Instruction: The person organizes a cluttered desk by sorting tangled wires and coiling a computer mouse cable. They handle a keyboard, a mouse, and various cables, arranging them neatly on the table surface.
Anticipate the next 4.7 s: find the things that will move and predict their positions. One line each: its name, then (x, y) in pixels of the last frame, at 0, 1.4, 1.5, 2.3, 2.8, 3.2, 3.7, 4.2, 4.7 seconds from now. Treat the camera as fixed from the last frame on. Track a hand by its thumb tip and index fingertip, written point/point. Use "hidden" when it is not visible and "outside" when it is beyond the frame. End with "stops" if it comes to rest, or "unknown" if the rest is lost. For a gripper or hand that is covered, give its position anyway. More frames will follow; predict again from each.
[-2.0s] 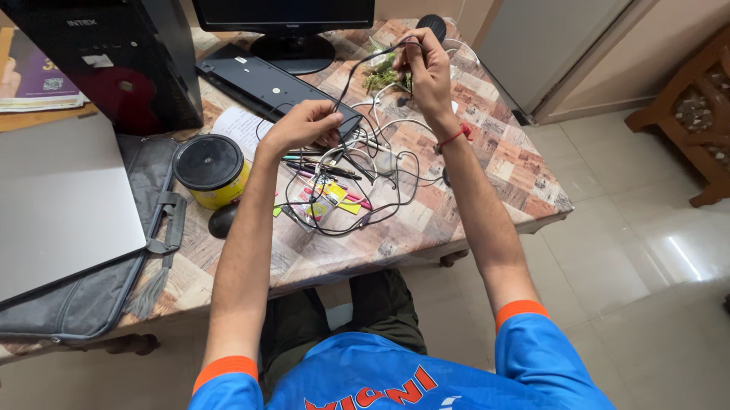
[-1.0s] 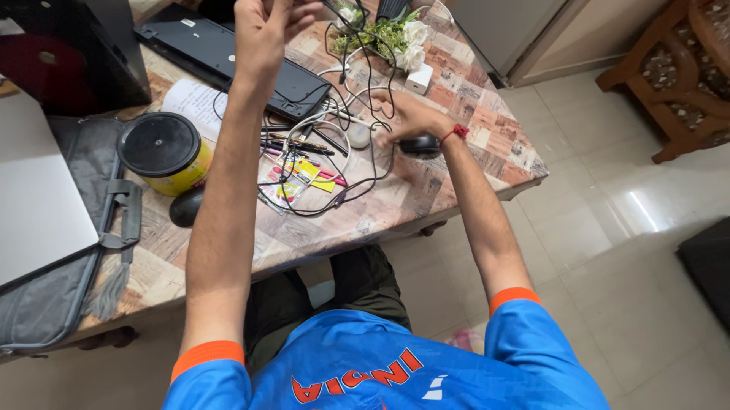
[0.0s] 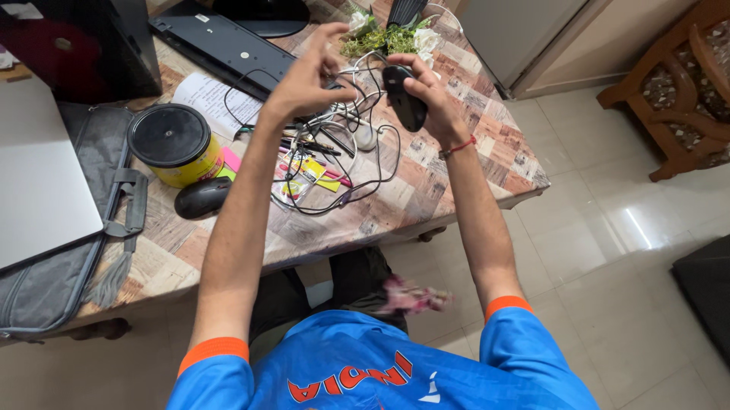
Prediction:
black wired computer mouse: (404, 97) (375, 92) (376, 89) (434, 44) (433, 41) (430, 46) (389, 110) (400, 86) (412, 57)
thin black mouse cable: (371, 97) (354, 122) (357, 121) (357, 93) (343, 95) (361, 66) (371, 83) (372, 97) (387, 85)
left hand: (357, 95)/(341, 34) (383, 108)/(369, 80) (383, 105)/(369, 76) (352, 98)/(345, 99) (344, 100)/(341, 95) (360, 62)/(358, 61) (376, 79)/(376, 77) (380, 97)/(375, 93) (387, 90)/(379, 93)
right hand: (402, 84)/(389, 62) (373, 117)/(391, 76) (375, 117)/(386, 77) (420, 62)/(440, 48) (421, 64)/(442, 37) (404, 64)/(439, 39) (392, 139)/(390, 89) (388, 112)/(400, 68) (400, 92)/(427, 47)

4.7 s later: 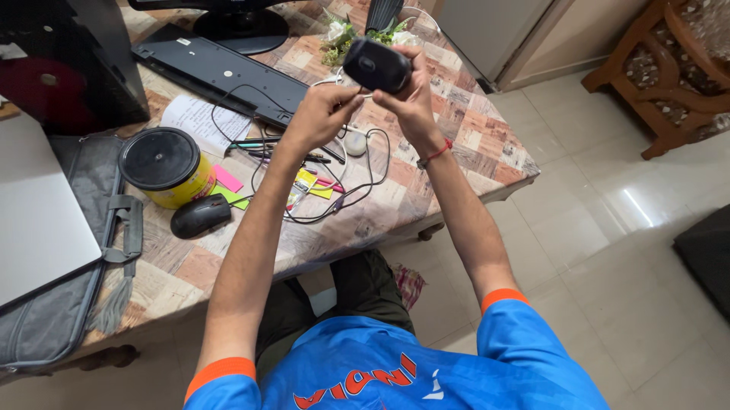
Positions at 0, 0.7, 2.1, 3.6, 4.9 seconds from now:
black wired computer mouse: (378, 66) (362, 131) (350, 119) (343, 72) (267, 118)
thin black mouse cable: (358, 95) (342, 113) (317, 99) (267, 85) (249, 126)
left hand: (359, 100)/(352, 103) (356, 119)/(342, 109) (307, 103)/(305, 100) (266, 104)/(276, 119) (251, 117)/(265, 105)
right hand: (371, 100)/(393, 54) (369, 156)/(361, 112) (353, 138)/(349, 105) (337, 96)/(359, 61) (286, 136)/(260, 75)

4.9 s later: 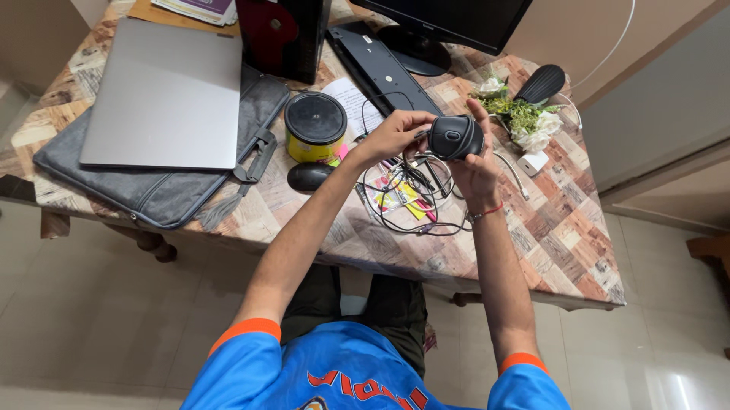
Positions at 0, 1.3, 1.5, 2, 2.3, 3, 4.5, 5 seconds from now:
black wired computer mouse: (455, 137) (464, 119) (454, 114) (418, 116) (406, 95) (393, 68) (413, 76) (416, 102)
thin black mouse cable: (422, 134) (432, 127) (430, 127) (413, 151) (432, 137) (428, 158) (424, 158) (418, 140)
left hand: (430, 129)/(444, 126) (421, 129)/(430, 123) (426, 137)/(436, 123) (416, 105)/(420, 114) (396, 84)/(409, 99) (380, 66)/(389, 83) (407, 86)/(399, 99) (410, 108)/(410, 107)
right hand: (467, 158)/(468, 104) (500, 116)/(464, 117) (485, 120)/(457, 116) (431, 141)/(437, 102) (461, 138)/(425, 133) (442, 175)/(440, 177) (425, 174)/(433, 162) (423, 144)/(436, 136)

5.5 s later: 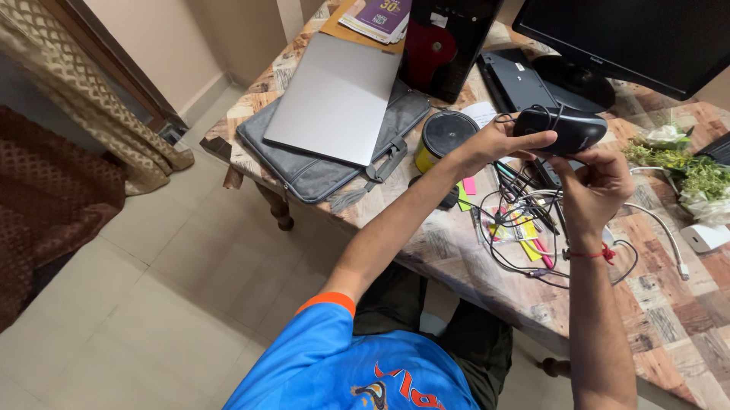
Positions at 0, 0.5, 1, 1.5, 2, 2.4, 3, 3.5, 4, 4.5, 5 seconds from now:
black wired computer mouse: (559, 130) (557, 132) (546, 134) (527, 135) (522, 139) (497, 128) (476, 131) (459, 130) (447, 123) (435, 117) (442, 132)
thin black mouse cable: (538, 159) (539, 163) (531, 165) (516, 170) (522, 169) (512, 156) (498, 157) (483, 153) (479, 138) (466, 138) (481, 114)
left hand: (550, 140)/(550, 137) (545, 135)/(551, 139) (541, 140)/(533, 147) (526, 142)/(512, 148) (523, 146)/(512, 149) (499, 132)/(486, 137) (472, 128)/(466, 138) (451, 132)/(447, 136) (444, 130)/(454, 125) (435, 125)/(437, 122) (412, 124)/(438, 112)
right hand: (556, 156)/(578, 160) (556, 152)/(581, 154) (552, 153)/(571, 163) (547, 159)/(566, 157) (541, 162)/(548, 149) (517, 156)/(522, 136) (500, 152)/(505, 139) (493, 141)/(488, 142) (492, 136)/(480, 142) (478, 141)/(467, 133) (505, 119)/(492, 130)

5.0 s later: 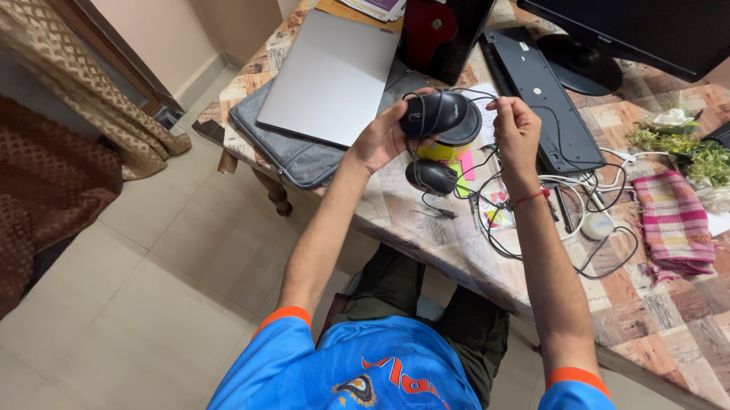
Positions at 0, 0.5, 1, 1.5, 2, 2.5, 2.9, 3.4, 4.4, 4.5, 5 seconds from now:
black wired computer mouse: (435, 114) (418, 127) (402, 119) (418, 109) (412, 112) (412, 136) (417, 138) (440, 131) (461, 133) (463, 128) (429, 86)
thin black mouse cable: (477, 95) (470, 104) (465, 115) (416, 153) (424, 141) (445, 135) (448, 138) (459, 146) (450, 158) (448, 154) (426, 123)
left hand: (403, 105)/(431, 91) (392, 111)/(403, 116) (376, 114)/(383, 111) (394, 114)/(403, 99) (393, 121)/(408, 99) (400, 125)/(427, 133) (404, 131)/(419, 132) (418, 122)/(419, 112) (450, 113)/(442, 109) (449, 115)/(445, 110) (413, 100)/(414, 92)
right hand: (502, 100)/(488, 111) (499, 101)/(487, 115) (504, 108)/(496, 126) (432, 159)/(438, 127) (435, 139)/(440, 142) (456, 118)/(463, 121) (462, 126)/(473, 130) (474, 137)/(474, 132) (482, 140)/(461, 144) (477, 136)/(469, 144) (447, 149)/(438, 136)

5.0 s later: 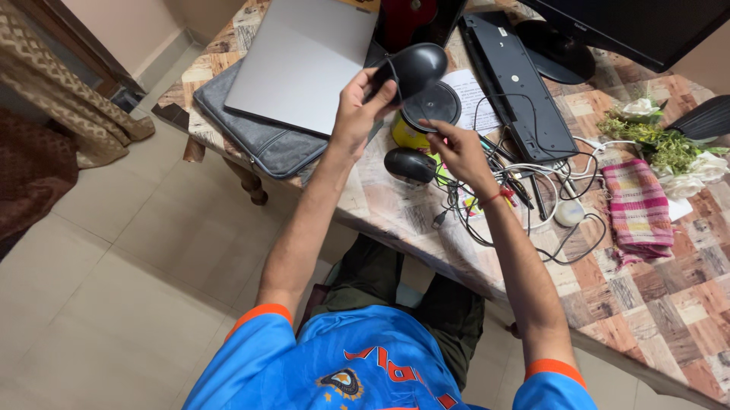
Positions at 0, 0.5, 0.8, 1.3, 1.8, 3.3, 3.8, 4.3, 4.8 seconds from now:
black wired computer mouse: (411, 71) (392, 102) (424, 140) (389, 58) (371, 48) (354, 48) (435, 130) (414, 57) (432, 129)
thin black mouse cable: (407, 109) (424, 125) (429, 129) (396, 101) (405, 94) (399, 88) (439, 99) (404, 101) (440, 118)
left hand: (394, 86)/(395, 77) (390, 116)/(387, 92) (412, 146)/(419, 120) (387, 79)/(372, 54) (369, 68)/(353, 47) (352, 55)/(343, 39) (410, 137)/(425, 110) (403, 76)/(397, 49) (419, 135)/(428, 109)
right hand: (429, 137)/(419, 123) (432, 130)/(437, 127) (432, 118)/(440, 116) (408, 150)/(396, 133) (436, 150)/(432, 121) (443, 133)/(439, 128) (467, 83)/(464, 81) (405, 152)/(406, 141) (454, 115)/(463, 108)

